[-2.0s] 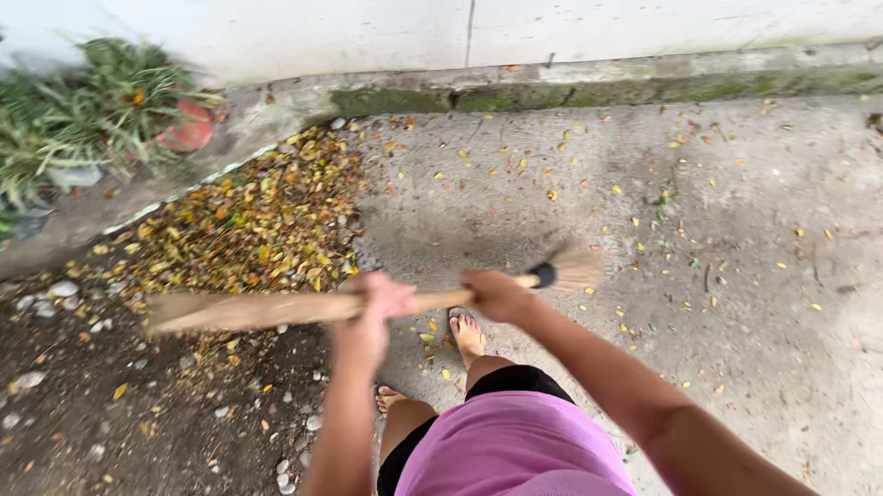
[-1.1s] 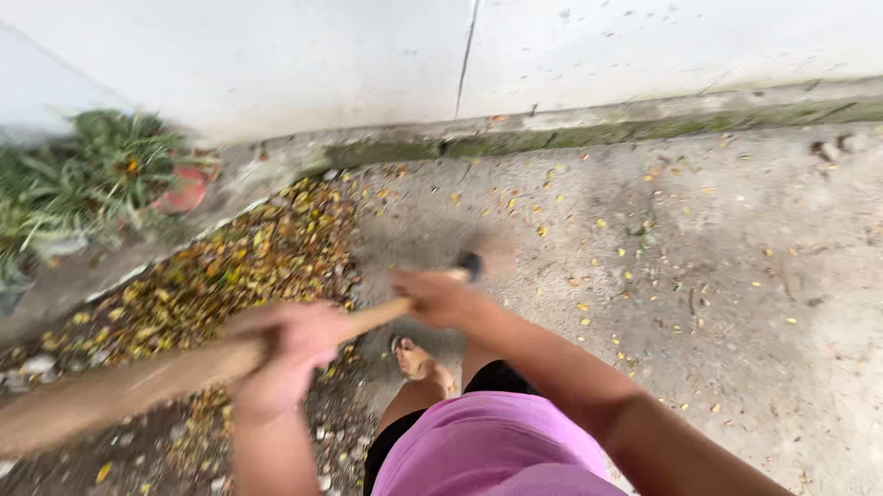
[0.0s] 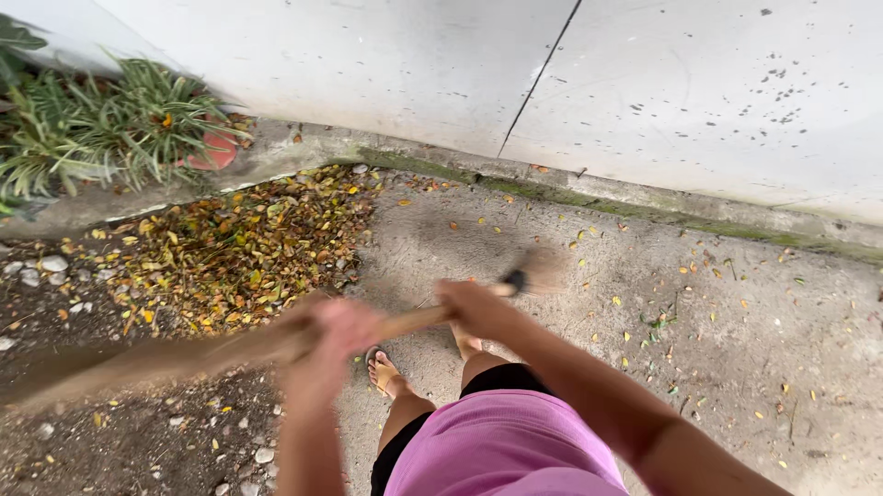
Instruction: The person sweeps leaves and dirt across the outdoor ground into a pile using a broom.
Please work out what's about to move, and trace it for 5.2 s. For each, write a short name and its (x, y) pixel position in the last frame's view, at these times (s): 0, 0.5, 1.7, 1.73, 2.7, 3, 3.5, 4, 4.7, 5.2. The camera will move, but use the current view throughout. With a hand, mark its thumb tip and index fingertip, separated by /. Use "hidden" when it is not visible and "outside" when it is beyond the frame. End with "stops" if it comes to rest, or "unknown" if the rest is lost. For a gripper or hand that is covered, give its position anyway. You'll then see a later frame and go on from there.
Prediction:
stick broom with bamboo handle: (407, 322) (360, 301) (137, 369) (142, 370) outside outside outside outside outside outside
left hand: (352, 318)/(356, 317) (318, 298)/(328, 323) outside outside outside outside outside outside outside outside
right hand: (440, 309)/(443, 306) (381, 278)/(390, 281) (231, 334)/(222, 328) (233, 337)/(224, 332) (48, 465)/(36, 473) (77, 409)/(78, 406) (25, 423)/(20, 426) (100, 345)/(94, 353) (100, 481)/(100, 482) outside

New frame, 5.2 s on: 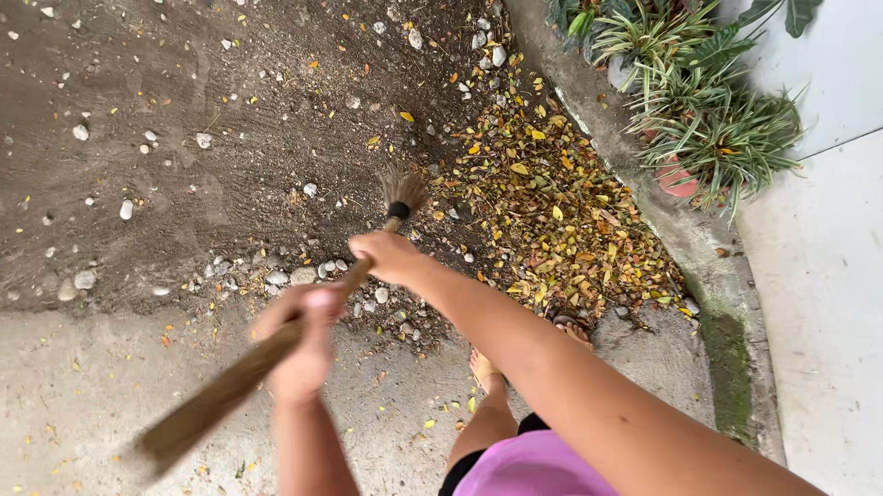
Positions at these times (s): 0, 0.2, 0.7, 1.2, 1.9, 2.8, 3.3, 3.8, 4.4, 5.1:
stick broom with bamboo handle: (352, 280) (351, 305) (324, 286) (292, 139) (315, 56) outside outside (543, 76) (580, 464) outside
left hand: (317, 297)/(331, 303) (279, 323)/(296, 330) (241, 284)/(258, 309) (244, 122)/(255, 134) (257, 4)/(267, 17) outside outside outside outside/(655, 444) outside
right hand: (368, 265)/(367, 267) (379, 289)/(378, 286) (356, 285)/(359, 273) (310, 151)/(314, 154) (347, 81)/(345, 78) (408, 15)/(409, 15) outside (524, 119)/(542, 134) (539, 432)/(543, 446) outside

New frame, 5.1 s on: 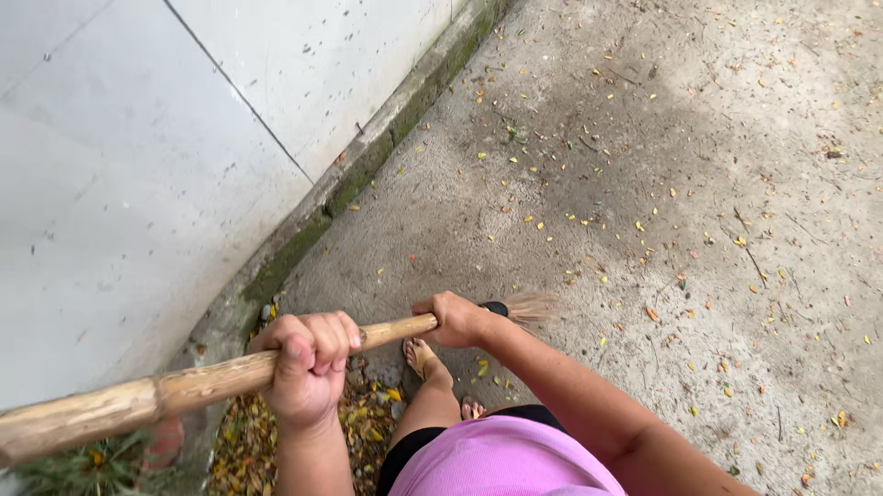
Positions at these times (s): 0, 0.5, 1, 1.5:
stick broom with bamboo handle: (392, 331) (380, 260) (351, 255) (345, 242)
left hand: (289, 340)/(305, 361) (287, 214)/(296, 247) (245, 227)/(262, 258) (243, 218)/(264, 244)
right hand: (418, 338)/(424, 325) (412, 286)/(419, 278) (390, 279)/(393, 271) (382, 267)/(382, 262)

